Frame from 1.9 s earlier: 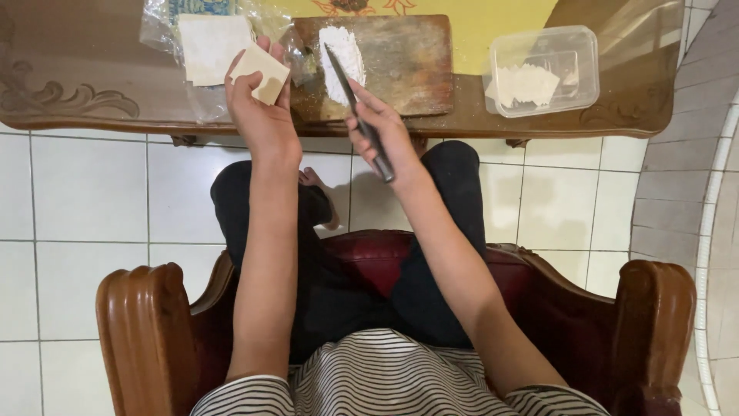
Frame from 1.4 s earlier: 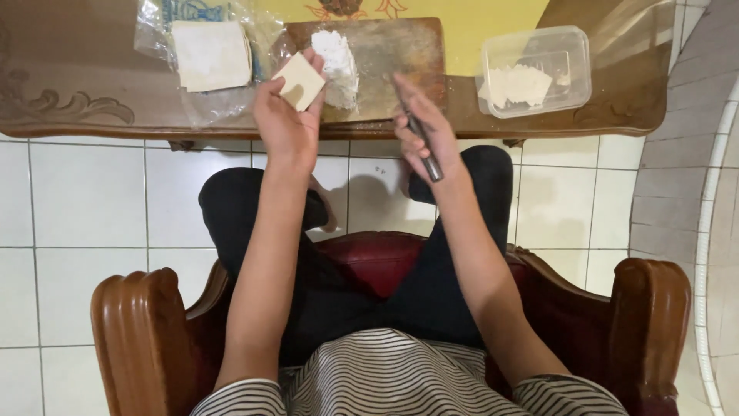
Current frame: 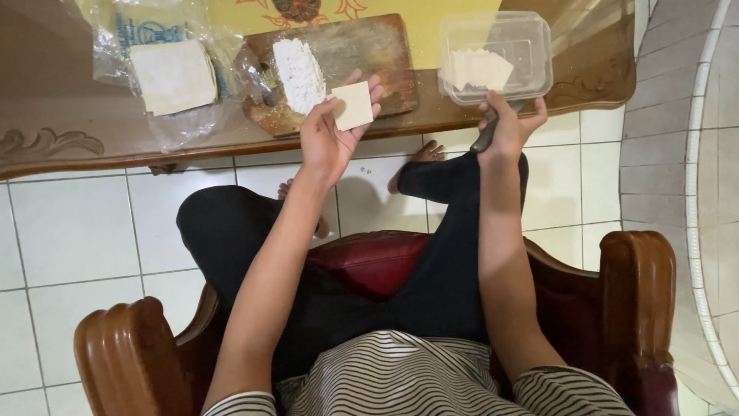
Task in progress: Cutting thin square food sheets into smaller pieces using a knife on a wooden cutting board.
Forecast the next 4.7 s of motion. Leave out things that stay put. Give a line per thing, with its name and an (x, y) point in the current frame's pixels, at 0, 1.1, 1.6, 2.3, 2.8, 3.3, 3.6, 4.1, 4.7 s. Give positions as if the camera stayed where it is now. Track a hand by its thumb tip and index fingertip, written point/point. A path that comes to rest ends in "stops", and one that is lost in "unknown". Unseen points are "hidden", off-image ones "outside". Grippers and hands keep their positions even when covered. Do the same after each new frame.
black-handled knife: (499, 121) (555, 120) (511, 114) (504, 98) (506, 100) (523, 106) (534, 99) (516, 80) (378, 116)
small folded dough square: (351, 105) (494, 66) hidden hidden hidden hidden hidden hidden hidden
clear plastic container lid: (497, 55) (591, 60) (512, 48) (487, 53) stops
thin square dough sheet: (173, 76) (173, 76) (173, 76) (172, 69) (175, 71) (172, 71) (172, 70) (113, 71) (352, 89)
left hand: (341, 101)/(360, 75) (497, 65)/(459, 41) (363, 73)/(345, 34) (202, 92)/(139, 74) (218, 91)/(138, 73) (214, 94)/(125, 70) (200, 93)/(146, 82) (108, 55)/(123, 56) (376, 113)/(363, 109)
right hand: (488, 93)/(534, 96) (551, 92)/(587, 116) (496, 86)/(559, 87) (479, 92)/(545, 80) (483, 87)/(548, 81) (503, 83)/(567, 91) (501, 82)/(579, 84) (470, 83)/(549, 71) (416, 79)/(384, 65)

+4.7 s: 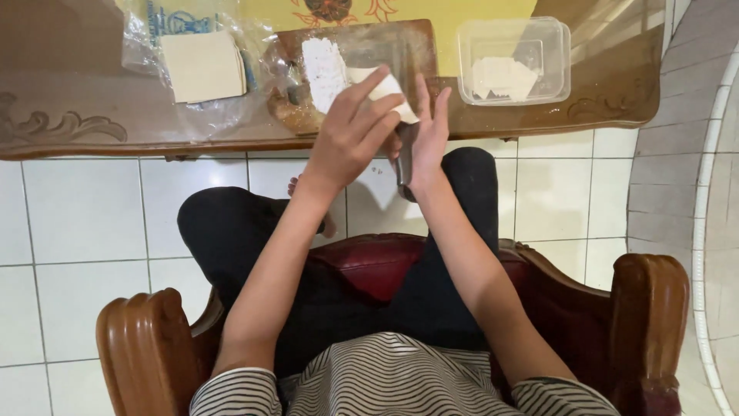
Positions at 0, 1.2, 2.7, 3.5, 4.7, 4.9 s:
black-handled knife: (404, 121) (425, 81) (408, 103) (405, 81) (359, 103) (385, 90)
thin square dough sheet: (383, 94) (354, 91) (342, 92) (331, 94) (337, 87) (338, 88)
left hand: (405, 119)/(394, 115) (309, 79)/(355, 45) (341, 101)/(350, 63) (331, 95)/(324, 47) (339, 96)/(340, 57) (338, 95)/(339, 59)
right hand: (447, 88)/(413, 70) (418, 89)/(462, 46) (384, 100)/(408, 55) (398, 109)/(405, 84) (371, 127)/(378, 94) (395, 110)/(411, 80)

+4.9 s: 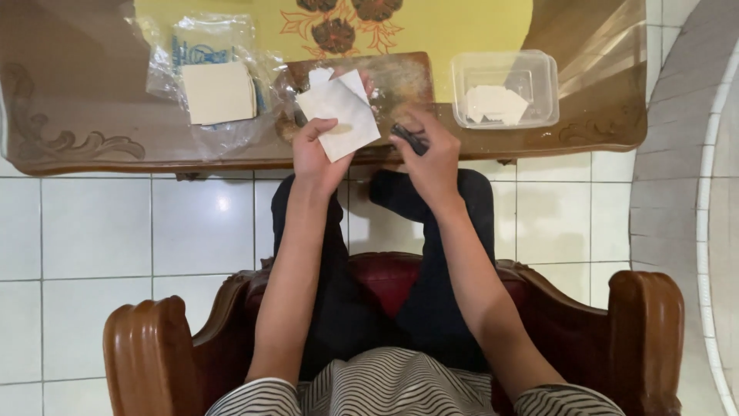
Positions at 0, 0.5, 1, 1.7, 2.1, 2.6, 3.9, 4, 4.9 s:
black-handled knife: (382, 117) (367, 133) (383, 117) (386, 121) (358, 134) (383, 120) (389, 121) (401, 114) (370, 132)
left hand: (340, 121)/(341, 90) (351, 116)/(355, 78) (340, 110)/(341, 77) (339, 119)/(342, 92) (341, 115)/(345, 87) (345, 117)/(352, 91) (344, 113)/(348, 82) (345, 120)/(343, 77) (342, 112)/(343, 85)
right hand: (391, 135)/(406, 108) (375, 149)/(389, 129) (390, 138)/(402, 134) (388, 139)/(397, 140) (372, 148)/(382, 149) (390, 132)/(399, 136) (390, 126)/(399, 130) (403, 122)/(409, 128) (378, 141)/(388, 147)

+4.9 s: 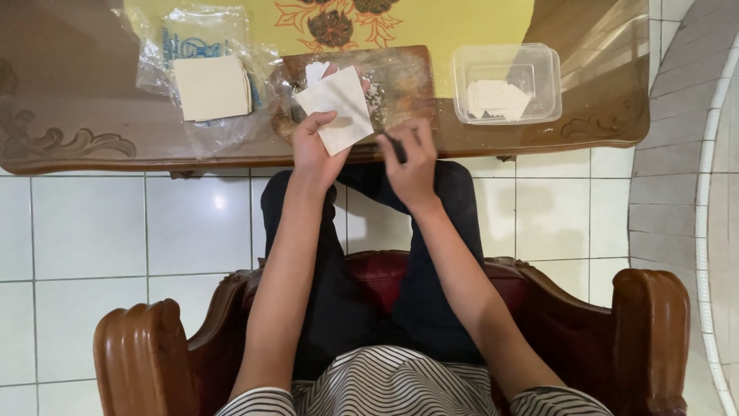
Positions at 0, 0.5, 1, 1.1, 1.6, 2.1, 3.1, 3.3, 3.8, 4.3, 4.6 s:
black-handled knife: (369, 124) (374, 120) (388, 117) (361, 124) (392, 112) (373, 123) (386, 114) (362, 117) (356, 115) (376, 121) (400, 113)
thin square dough sheet: (335, 110) (344, 111) (349, 115) stops
left hand: (341, 103)/(342, 75) (348, 111)/(351, 88) (356, 105)/(355, 76) (356, 103)/(356, 72) (348, 114)/(350, 91) (358, 116)/(359, 84) (349, 107)/(362, 84) (357, 107)/(354, 70) (358, 110)/(361, 73) (352, 110)/(352, 69) (350, 107)/(346, 75)
right hand: (378, 133)/(389, 139) (381, 126)/(393, 129) (392, 123)/(399, 129) (372, 134)/(381, 136) (394, 119)/(402, 124) (382, 129)/(389, 134) (393, 122)/(399, 122) (376, 131)/(382, 130) (375, 132)/(383, 132) (387, 129)/(393, 127) (401, 115)/(406, 119)

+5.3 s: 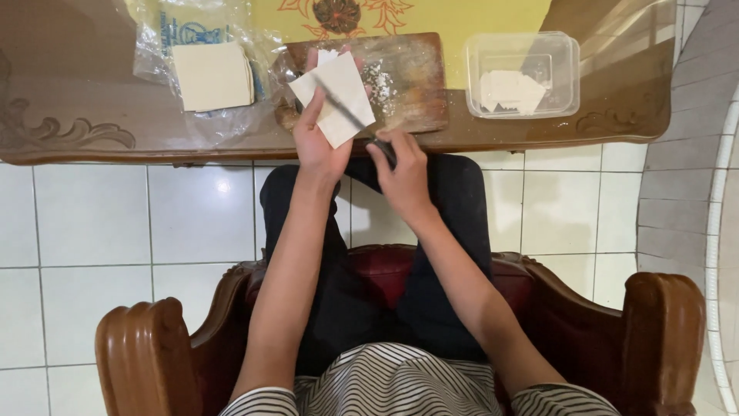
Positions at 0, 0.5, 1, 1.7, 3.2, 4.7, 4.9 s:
black-handled knife: (352, 120) (381, 124) (360, 126) (381, 113) (386, 115) (390, 118) (398, 113)
right hand: (366, 145)/(378, 141) (386, 141)/(393, 140) (371, 144)/(377, 144) (383, 130)/(389, 131) (390, 133)/(393, 133) (390, 133)/(393, 133) (395, 127)/(401, 126)

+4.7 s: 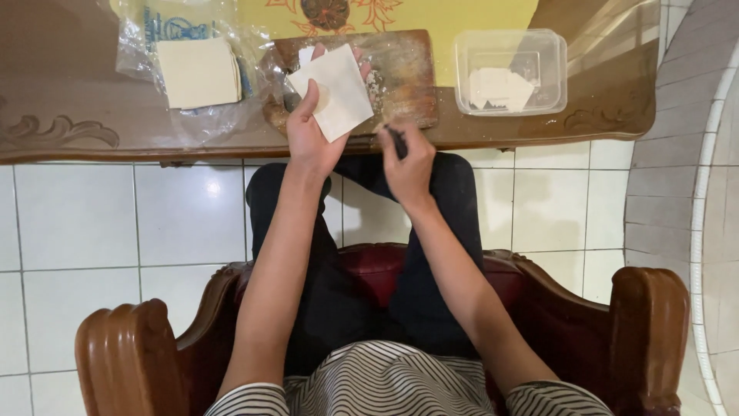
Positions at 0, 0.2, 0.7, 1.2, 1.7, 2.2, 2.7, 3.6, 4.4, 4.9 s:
black-handled knife: (381, 114) (389, 110) (391, 100) (422, 76) (397, 28) (356, 116) (361, 118) (366, 122) (368, 122) (375, 120)
thin square dough sheet: (331, 92) (333, 93) (332, 92) (362, 85) (374, 99) (337, 82) (342, 86) (344, 88) stops
left hand: (313, 78)/(322, 45) (314, 77)/(324, 47) (314, 79)/(325, 46) (324, 74)/(362, 50) (360, 91)/(385, 82) (336, 97)/(343, 65) (343, 103)/(351, 68) (340, 103)/(349, 75) (339, 97)/(348, 67) (342, 92)/(354, 65)
right hand: (382, 130)/(385, 130) (386, 124)/(392, 123) (393, 125)/(398, 113) (392, 95)/(423, 74) (387, 63)/outside (366, 130)/(401, 84) (364, 128)/(405, 81) (374, 133)/(397, 84) (372, 128)/(401, 79) (377, 125)/(404, 84)

